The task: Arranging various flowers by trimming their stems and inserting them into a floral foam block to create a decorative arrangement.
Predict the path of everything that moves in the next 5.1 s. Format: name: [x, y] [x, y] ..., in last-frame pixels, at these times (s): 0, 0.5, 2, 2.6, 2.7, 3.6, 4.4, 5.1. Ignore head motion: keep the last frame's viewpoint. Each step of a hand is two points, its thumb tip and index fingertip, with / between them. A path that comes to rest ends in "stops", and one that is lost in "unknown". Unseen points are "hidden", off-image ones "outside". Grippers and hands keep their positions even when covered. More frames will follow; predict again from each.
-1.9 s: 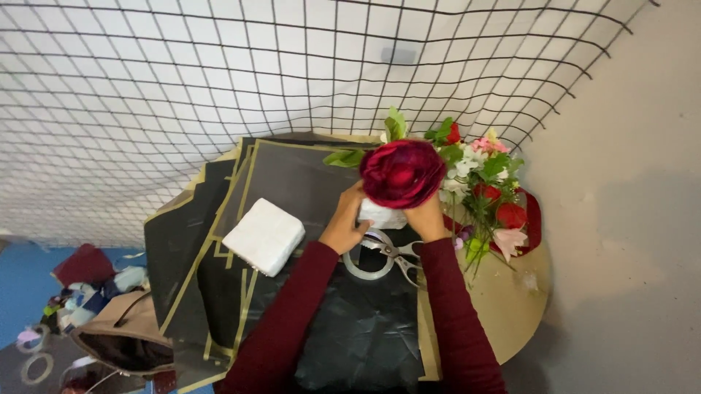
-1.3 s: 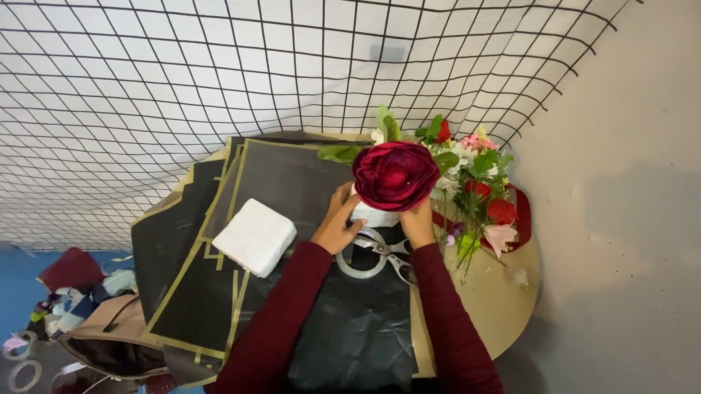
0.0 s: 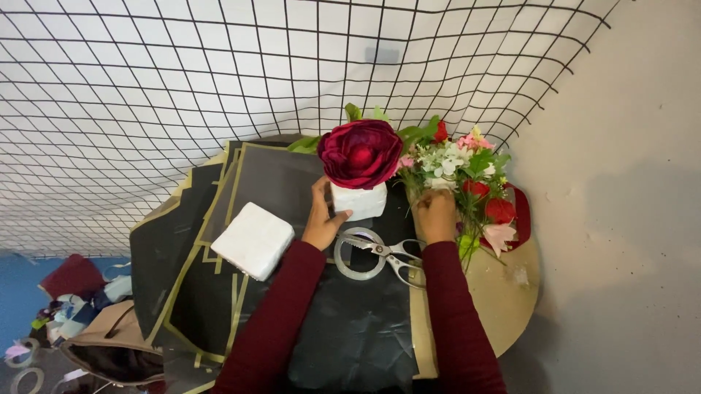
pink flower sprig: [386, 123] [445, 139] [424, 163] [422, 160] [418, 162] [419, 173] [440, 139] [435, 136]
right hand: [423, 200]/[424, 200] [439, 184]/[439, 182] [434, 207]/[435, 213] [433, 208]/[431, 211] [436, 206]/[432, 208] [439, 206]/[434, 210] [407, 198]/[406, 192] [410, 199]/[405, 196]

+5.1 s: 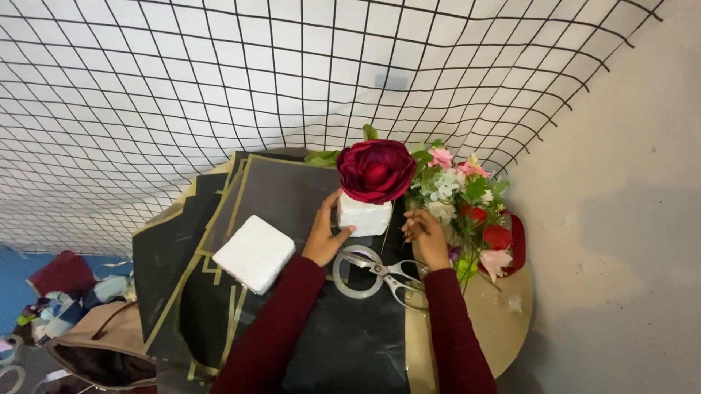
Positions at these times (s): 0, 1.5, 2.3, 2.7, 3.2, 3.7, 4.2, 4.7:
large dark red rose: [376, 171] [376, 170] [378, 170] [377, 171] [378, 170] [381, 173] [352, 187] [330, 192]
pink flower sprig: [438, 161] [465, 164] [471, 170] [472, 169] [446, 158] [450, 149] [411, 177] [383, 187]
left hand: [353, 226]/[340, 190] [353, 225]/[341, 189] [353, 227]/[341, 189] [354, 226]/[341, 190] [353, 227]/[341, 190] [349, 219]/[336, 193] [375, 236]/[383, 226] [367, 229]/[371, 230]
right hand: [410, 220]/[405, 216] [413, 213]/[411, 207] [398, 221]/[407, 207] [397, 221]/[406, 209] [396, 222]/[400, 208] [397, 223]/[395, 214] [364, 248]/[364, 243] [361, 260]/[358, 263]

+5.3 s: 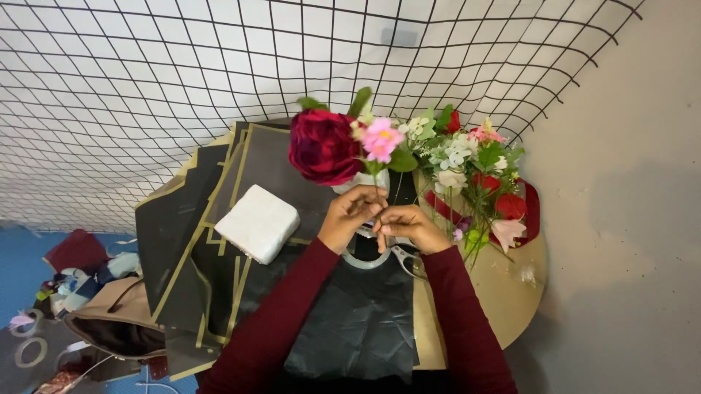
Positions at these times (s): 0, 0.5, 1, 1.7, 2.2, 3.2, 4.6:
large dark red rose: [325, 147] [337, 167] [327, 184] [310, 214] stops
pink flower sprig: [379, 142] [404, 148] [419, 165] [427, 151] [421, 153] [426, 143] [434, 133]
left hand: [383, 205]/[385, 194] [382, 210]/[386, 200] [391, 212]/[393, 207] [393, 221]/[393, 217] [391, 222]/[389, 221] [400, 231]/[403, 230] [397, 225]/[397, 224]
right hand: [378, 231]/[373, 231] [375, 232]/[374, 230] [389, 228]/[385, 220] [390, 209]/[395, 205] [387, 207]/[389, 202] [405, 202]/[400, 190] [394, 201]/[399, 210]

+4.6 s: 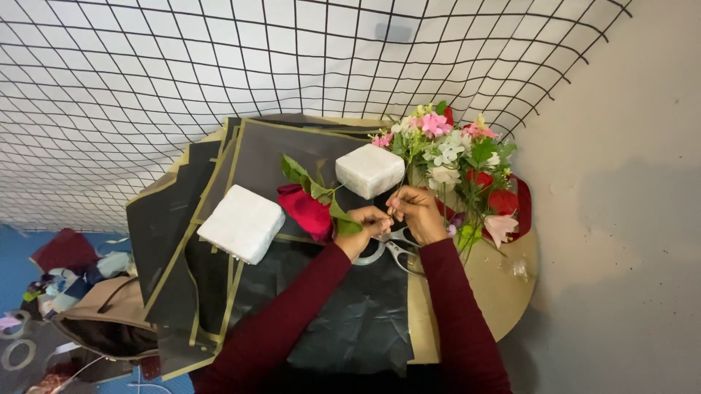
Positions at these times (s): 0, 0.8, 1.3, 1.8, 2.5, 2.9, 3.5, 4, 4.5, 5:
pink flower sprig: [428, 129] [402, 123] [408, 126] [410, 130] [430, 129] [420, 129] [421, 128] [436, 127] [478, 175] [350, 279]
left hand: [392, 221]/[392, 220] [384, 219]/[383, 216] [380, 218]/[381, 215] [388, 219]/[389, 216] [387, 218]/[389, 217] [388, 216]/[390, 217] [389, 220]/[391, 217] [386, 215]/[395, 214] [383, 205]/[382, 193] [351, 188]/[363, 197]
right hand: [389, 197]/[394, 207] [381, 203]/[385, 211] [379, 204]/[385, 211] [387, 193]/[388, 201] [393, 190]/[390, 193] [394, 187]/[390, 190] [394, 191]/[391, 186] [400, 185]/[396, 183] [402, 188]/[402, 186] [398, 239]/[398, 226]

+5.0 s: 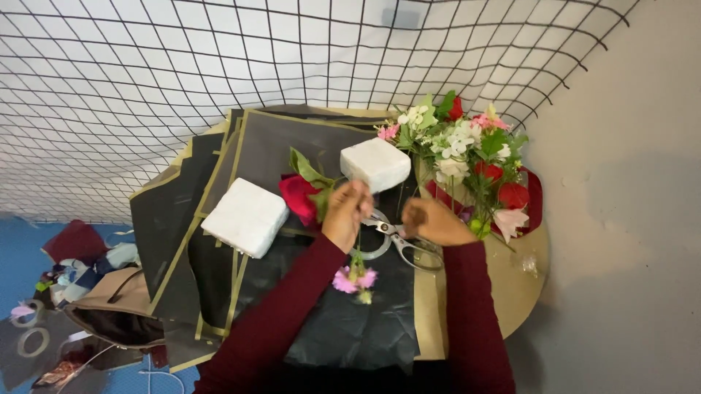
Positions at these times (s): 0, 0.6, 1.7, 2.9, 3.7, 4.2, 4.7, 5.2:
pink flower sprig: [355, 276] [356, 295] [368, 304] [373, 305] [364, 300] [367, 304] [375, 313] [410, 318]
silver scissors: [394, 232] [426, 211] [389, 212] [411, 199] [389, 212] [383, 208] [414, 196] [417, 200]
left hand: [356, 183]/[368, 192] [386, 202]/[388, 205] [383, 199]/[383, 205] [384, 200]/[390, 212] [374, 194]/[382, 212] [375, 193]/[381, 212] [385, 203]/[393, 219] [387, 201]/[391, 206]
right hand: [404, 235]/[404, 222] [416, 228]/[411, 204] [392, 220]/[370, 207] [428, 201]/[386, 200] [391, 225]/[375, 216] [386, 225]/[375, 222] [426, 196]/[393, 201] [421, 221]/[430, 206]

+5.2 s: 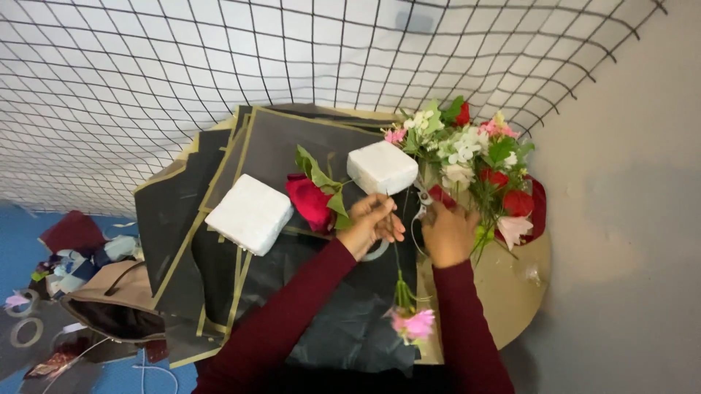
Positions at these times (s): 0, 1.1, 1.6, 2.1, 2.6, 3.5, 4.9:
large dark red rose: [310, 201] [310, 201] [335, 139] [394, 137] [405, 153] [403, 133] [395, 119]
white foam block: [382, 167] [374, 176] [394, 169] [379, 183] [385, 191] [394, 188] [394, 188]
pink flower sprig: [411, 318] [374, 152] [430, 144] [489, 122] [567, 143] [508, 80] [498, 68]
silver scissors: [424, 201] [434, 220] stops
left hand: [392, 201]/[395, 207] [377, 209]/[374, 200] [373, 211]/[370, 191] [387, 201]/[351, 153] [385, 200]/[364, 153] [419, 166]/[380, 104] [409, 155]/[366, 101]
right hand: [425, 223]/[434, 209] [392, 200]/[399, 178] [393, 187]/[419, 153] [400, 186]/[435, 179] [438, 172]/[464, 186] [433, 164]/[439, 162] [426, 139]/[426, 147]

